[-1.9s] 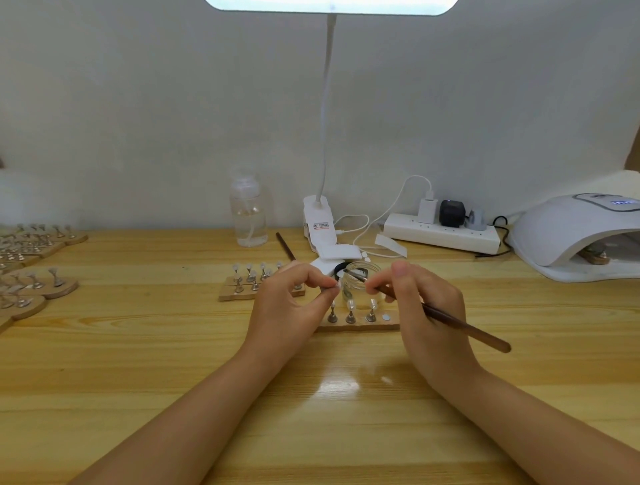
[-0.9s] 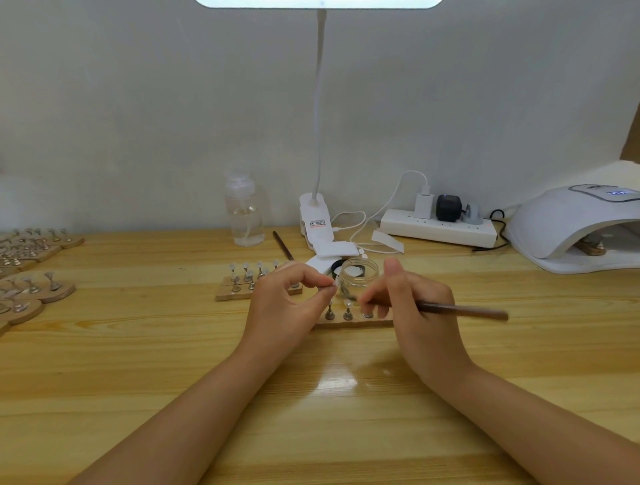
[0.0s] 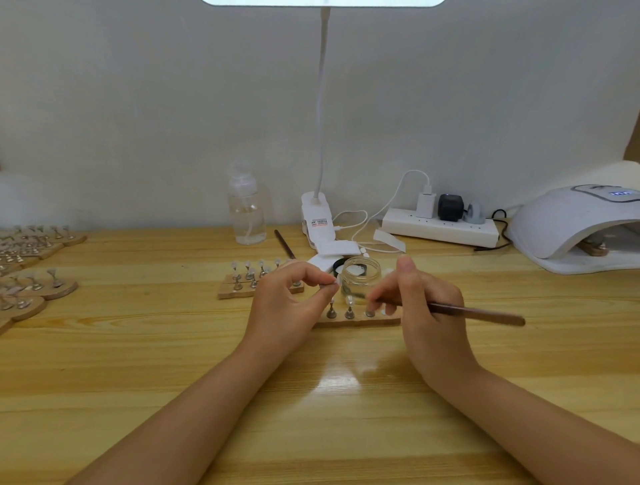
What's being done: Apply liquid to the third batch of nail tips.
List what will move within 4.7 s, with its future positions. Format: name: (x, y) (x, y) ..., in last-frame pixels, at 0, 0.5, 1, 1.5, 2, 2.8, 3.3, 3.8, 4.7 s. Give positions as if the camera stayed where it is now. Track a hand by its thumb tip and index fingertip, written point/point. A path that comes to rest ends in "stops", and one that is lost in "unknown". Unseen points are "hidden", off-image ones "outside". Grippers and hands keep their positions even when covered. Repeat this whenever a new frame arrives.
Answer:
brown-handled nail brush: (438, 308) (430, 307) (424, 308) (439, 302) (416, 315) (422, 312) (418, 309) (397, 301) (429, 296)
nail tip on metal peg: (336, 283) (336, 284) (338, 285) (337, 283) (334, 277) (333, 280) (333, 280) (344, 285) (385, 292)
left hand: (338, 285)/(339, 283) (338, 288)/(340, 283) (340, 289)/(341, 283) (340, 286)/(340, 285) (336, 283)/(341, 273) (339, 287)/(342, 274) (339, 288)/(341, 277) (352, 293)/(355, 277) (361, 320)/(339, 289)
right hand: (396, 258)/(364, 297) (394, 260)/(360, 298) (387, 258)/(358, 291) (406, 255)/(370, 291) (372, 269)/(356, 281) (390, 265)/(357, 294) (388, 262)/(360, 290) (341, 292)/(351, 263) (377, 286)/(389, 263)

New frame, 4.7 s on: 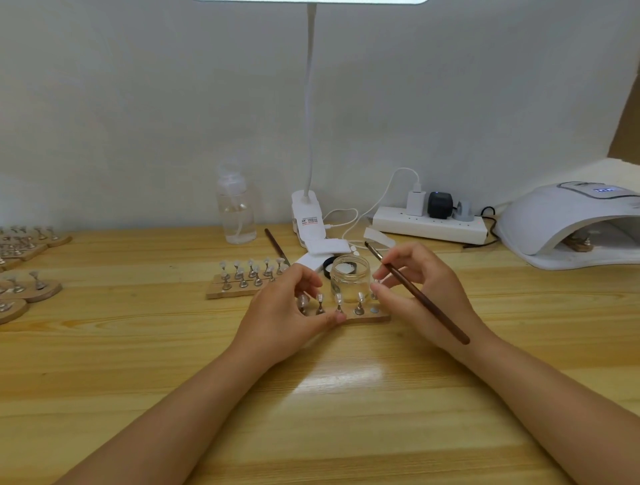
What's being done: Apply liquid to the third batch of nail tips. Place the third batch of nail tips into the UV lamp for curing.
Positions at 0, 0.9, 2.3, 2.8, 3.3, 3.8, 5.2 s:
brown-handled nail brush: (417, 293) (348, 365) (417, 310) (399, 297) stops
wooden nail tip rack: (341, 315) (340, 315) (340, 314) (342, 313) (372, 290) (534, 245) (609, 238)
left hand: (350, 318)/(327, 287) (349, 318)/(330, 285) (350, 317)/(335, 275) (346, 318)/(333, 282) (372, 307)/(355, 260) (538, 256)/(502, 210) (568, 257)/(594, 240)
right hand: (365, 284)/(377, 261) (361, 300)/(365, 275) (392, 287)/(398, 284) (383, 289)/(386, 284) (401, 302)/(394, 277) (538, 268)/(532, 252) (592, 252)/(604, 261)

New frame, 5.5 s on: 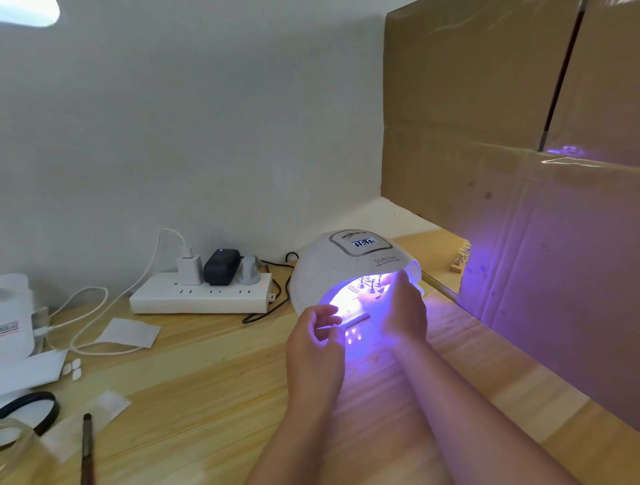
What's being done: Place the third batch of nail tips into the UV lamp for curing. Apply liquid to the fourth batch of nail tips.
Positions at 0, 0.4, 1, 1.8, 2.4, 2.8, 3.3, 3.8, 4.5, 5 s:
wooden nail tip rack: hidden (376, 288) (401, 303) (448, 289) (453, 278) (460, 270) (464, 263) (464, 263) (464, 263) hidden
left hand: (331, 327)/(342, 309) (332, 326)/(342, 309) (332, 324)/(342, 309) (329, 324)/(339, 308) (329, 326)/(339, 310) (326, 325)/(337, 308) (313, 318)/(308, 285) (308, 328)/(305, 296) (253, 266)/(255, 245) outside
right hand: (367, 291)/(384, 282) (383, 282)/(383, 284) (409, 320)/(420, 318) (439, 298)/(448, 314) (441, 284)/(443, 311) (441, 286)/(440, 291) (365, 230)/(341, 227) (366, 231)/(342, 232) (274, 334)/(252, 332) (53, 461)/outside

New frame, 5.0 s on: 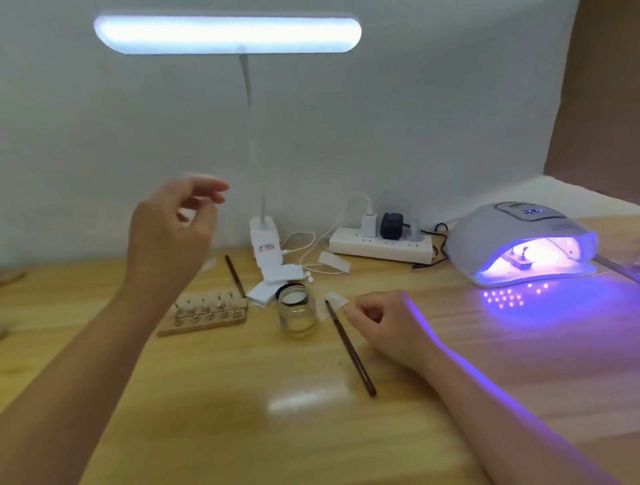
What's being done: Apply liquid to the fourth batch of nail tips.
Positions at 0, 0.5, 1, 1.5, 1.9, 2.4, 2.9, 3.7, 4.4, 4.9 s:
brown-handled nail brush: (350, 348) (353, 347) (368, 283) (391, 271) (360, 258) (315, 258) (347, 252) (339, 342) (338, 351) (336, 352)
wooden nail tip rack: (203, 323) (202, 322) (202, 353) (295, 352) (296, 348) (286, 353) stops
nail tip on metal peg: (178, 319) (178, 319) (178, 319) (178, 319) (178, 319) (264, 341) (265, 341) (264, 343) stops
left hand: (211, 196)/(233, 180) (175, 336)/(159, 293) (171, 372)/(168, 363) (271, 362)/(274, 345) (279, 352)/(275, 339) (275, 344)/(276, 338) (274, 345)/(274, 342) (269, 344)/(278, 337) stops
right hand: (340, 306)/(372, 331) (327, 335)/(334, 330) (355, 270)/(332, 263) (385, 242)/(355, 263) (309, 242)/(313, 268) (269, 269)/(297, 282) (311, 240)/(331, 265) (290, 315)/(285, 326) (295, 320)/(278, 343) (291, 320)/(277, 343)

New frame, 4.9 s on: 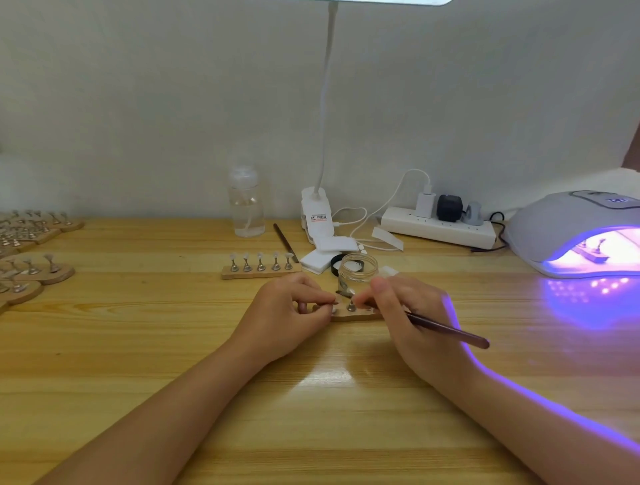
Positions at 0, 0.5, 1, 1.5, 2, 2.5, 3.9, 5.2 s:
brown-handled nail brush: (413, 318) (420, 319) (423, 321) (423, 321) (426, 319) (427, 318) (411, 321) (415, 320)
nail tip on metal peg: (334, 305) (334, 306) (334, 305) (334, 305) (333, 305) (327, 293) (331, 299) (331, 302)
left hand: (332, 308)/(347, 298) (334, 307)/(347, 296) (335, 307)/(348, 297) (333, 307)/(344, 295) (336, 307)/(346, 295) (333, 299)/(336, 291) (334, 300)/(335, 298) (338, 305)/(336, 301)
right hand: (377, 275)/(351, 302) (382, 274)/(353, 302) (383, 276)/(354, 305) (382, 274)/(355, 305) (386, 275)/(357, 307) (394, 273)/(359, 296) (362, 285)/(347, 303) (376, 277)/(350, 300)

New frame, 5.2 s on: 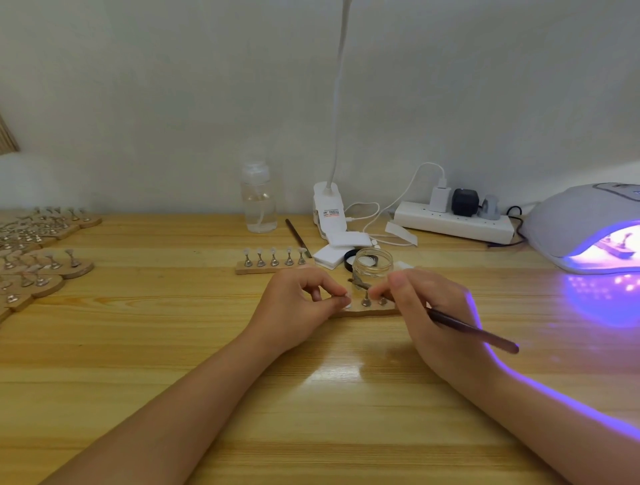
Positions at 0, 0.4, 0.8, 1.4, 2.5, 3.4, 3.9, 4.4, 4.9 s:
left hand: (353, 300)/(351, 296) (350, 298)/(350, 295) (347, 294)/(353, 289) (348, 295)/(354, 282) (348, 297)/(355, 282) (348, 299)/(355, 290) (351, 301)/(358, 295) (350, 301)/(356, 294) (350, 299)/(354, 290)
right hand: (393, 271)/(366, 295) (399, 271)/(371, 307) (396, 268)/(368, 294) (392, 271)/(369, 295) (387, 269)/(367, 288) (384, 267)/(365, 300) (379, 272)/(364, 299) stops

